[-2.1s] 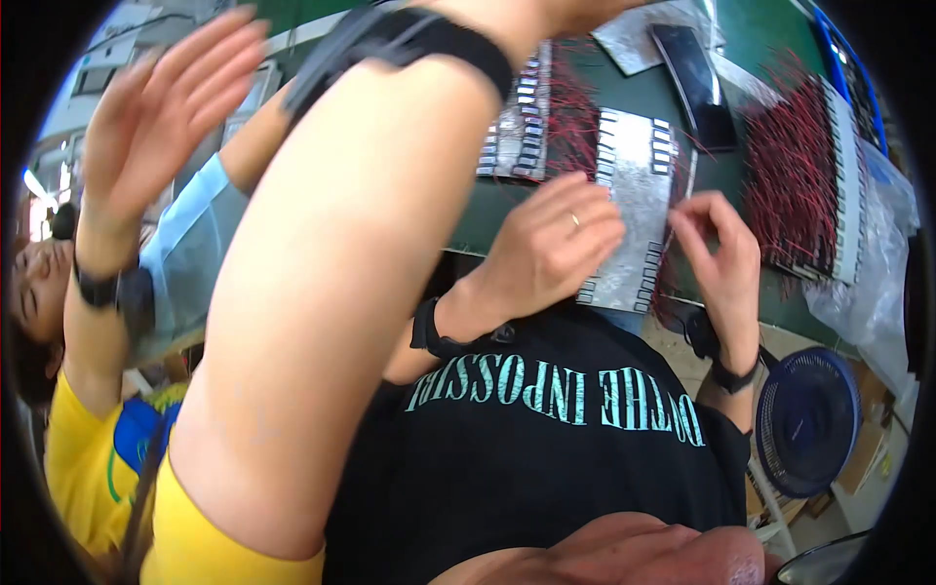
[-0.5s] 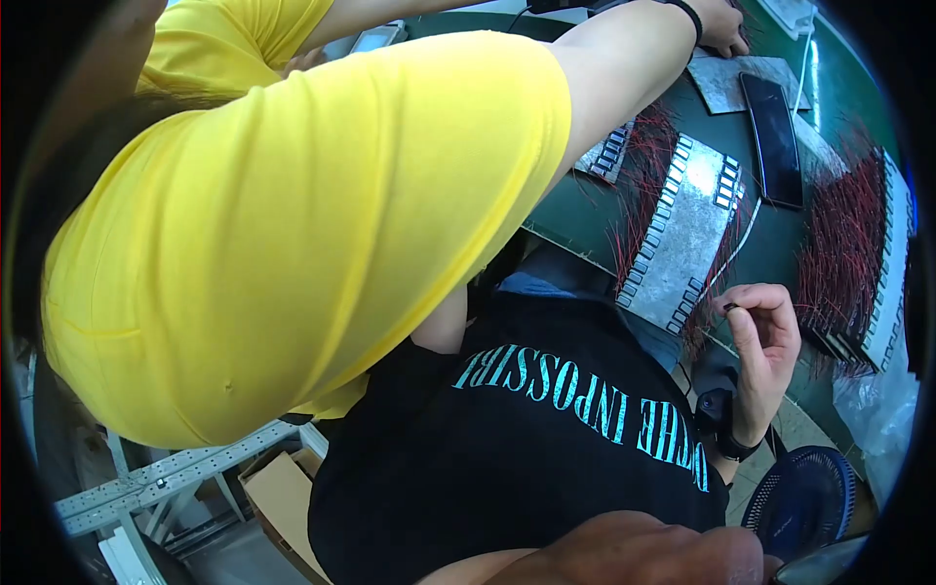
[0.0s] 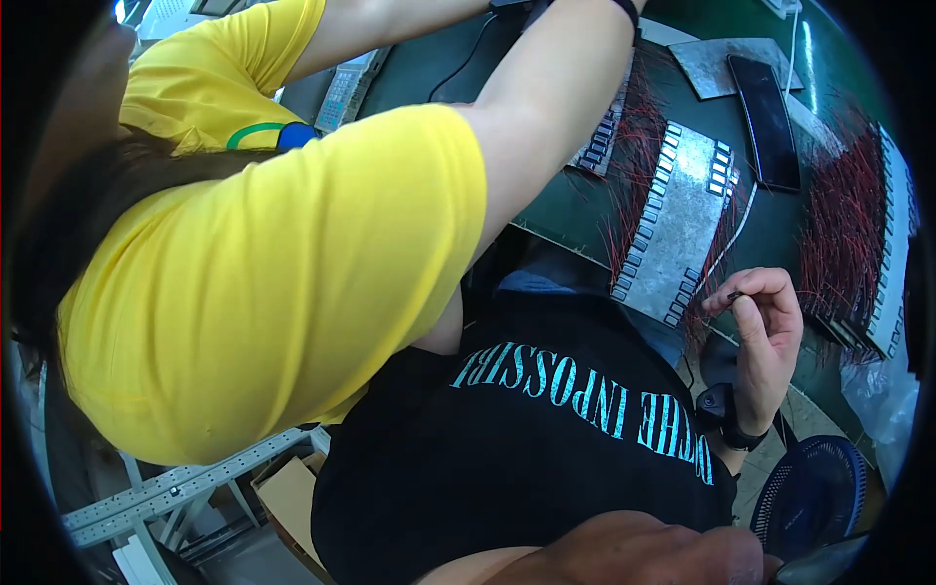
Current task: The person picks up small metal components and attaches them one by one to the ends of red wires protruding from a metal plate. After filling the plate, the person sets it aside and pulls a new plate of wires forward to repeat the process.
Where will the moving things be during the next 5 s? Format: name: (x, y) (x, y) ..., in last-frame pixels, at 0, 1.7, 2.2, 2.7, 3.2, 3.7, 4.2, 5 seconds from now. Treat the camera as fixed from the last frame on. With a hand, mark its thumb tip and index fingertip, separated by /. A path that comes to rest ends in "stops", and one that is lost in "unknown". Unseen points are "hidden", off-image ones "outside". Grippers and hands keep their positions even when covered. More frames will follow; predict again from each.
small black component with red wires: (736, 297) (676, 212) (576, 110) (576, 122) (676, 161) (691, 160) (660, 163) (660, 163)
small rectangular metal frame: hidden (495, 105) (596, 130) (614, 146) hidden hidden hidden hidden
left hand: (652, 8)/(652, 1) (497, 115)/(492, 103) (586, 139)/(587, 120) (601, 153)/(610, 137) (652, 212)/(663, 190) (659, 248)/(669, 233) (540, 163)/(538, 154) (458, 151)/(457, 141)
right hand: (731, 298)/(734, 284) (718, 233)/(718, 225) (629, 146)/(632, 135) (626, 144)/(627, 138) (701, 195)/(702, 183) (719, 197)/(721, 184) (702, 269)/(710, 261) (695, 282)/(701, 273)

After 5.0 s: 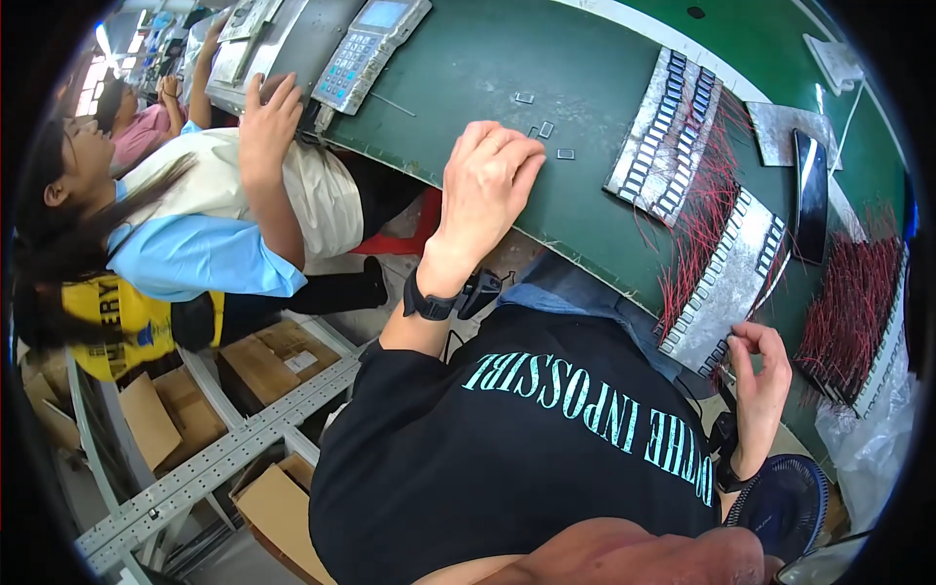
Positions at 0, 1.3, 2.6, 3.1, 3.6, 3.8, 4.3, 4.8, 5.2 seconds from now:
small black component with red wires: (725, 344) (715, 245) hidden hidden (756, 272) (763, 268) stops
small rectangular metal frame: (546, 129) (546, 129) (546, 129) (546, 129) (546, 129) (546, 129) (546, 129) (598, 149) (644, 172)
left hand: (539, 164)/(542, 153) (704, 250)/(718, 232) (258, 305)/(269, 274) (113, 492)/(116, 506) (507, 304)/(505, 322) (467, 344)/(463, 341) (460, 401)/(473, 394) (534, 153)/(526, 148) (566, 129)/(567, 121)
right hand: (737, 344)/(744, 338) (722, 248)/(723, 241) (760, 406)/(764, 397) (785, 429)/(788, 420) (760, 272)/(761, 268) (765, 277)/(768, 272) (764, 296)/(768, 289) (763, 339)/(767, 327) (747, 320)/(752, 312)

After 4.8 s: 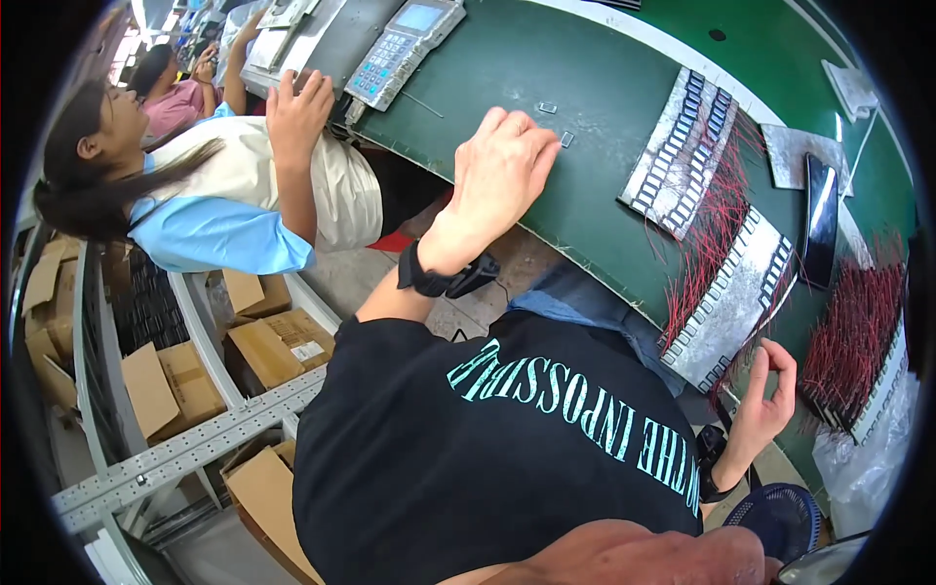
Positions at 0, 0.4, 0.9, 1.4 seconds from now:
small black component with red wires: (725, 361) (725, 361) (737, 340) (752, 270)
small rectangular metal frame: (613, 159) (657, 183) (714, 221) (744, 266)
left hand: (559, 155)/(552, 149) (590, 137)/(591, 130) (719, 209)/(725, 209) (740, 258)/(739, 257)
right hand: (764, 353)/(769, 342) (750, 336)/(755, 328) (736, 347)/(748, 334) (751, 285)/(754, 273)

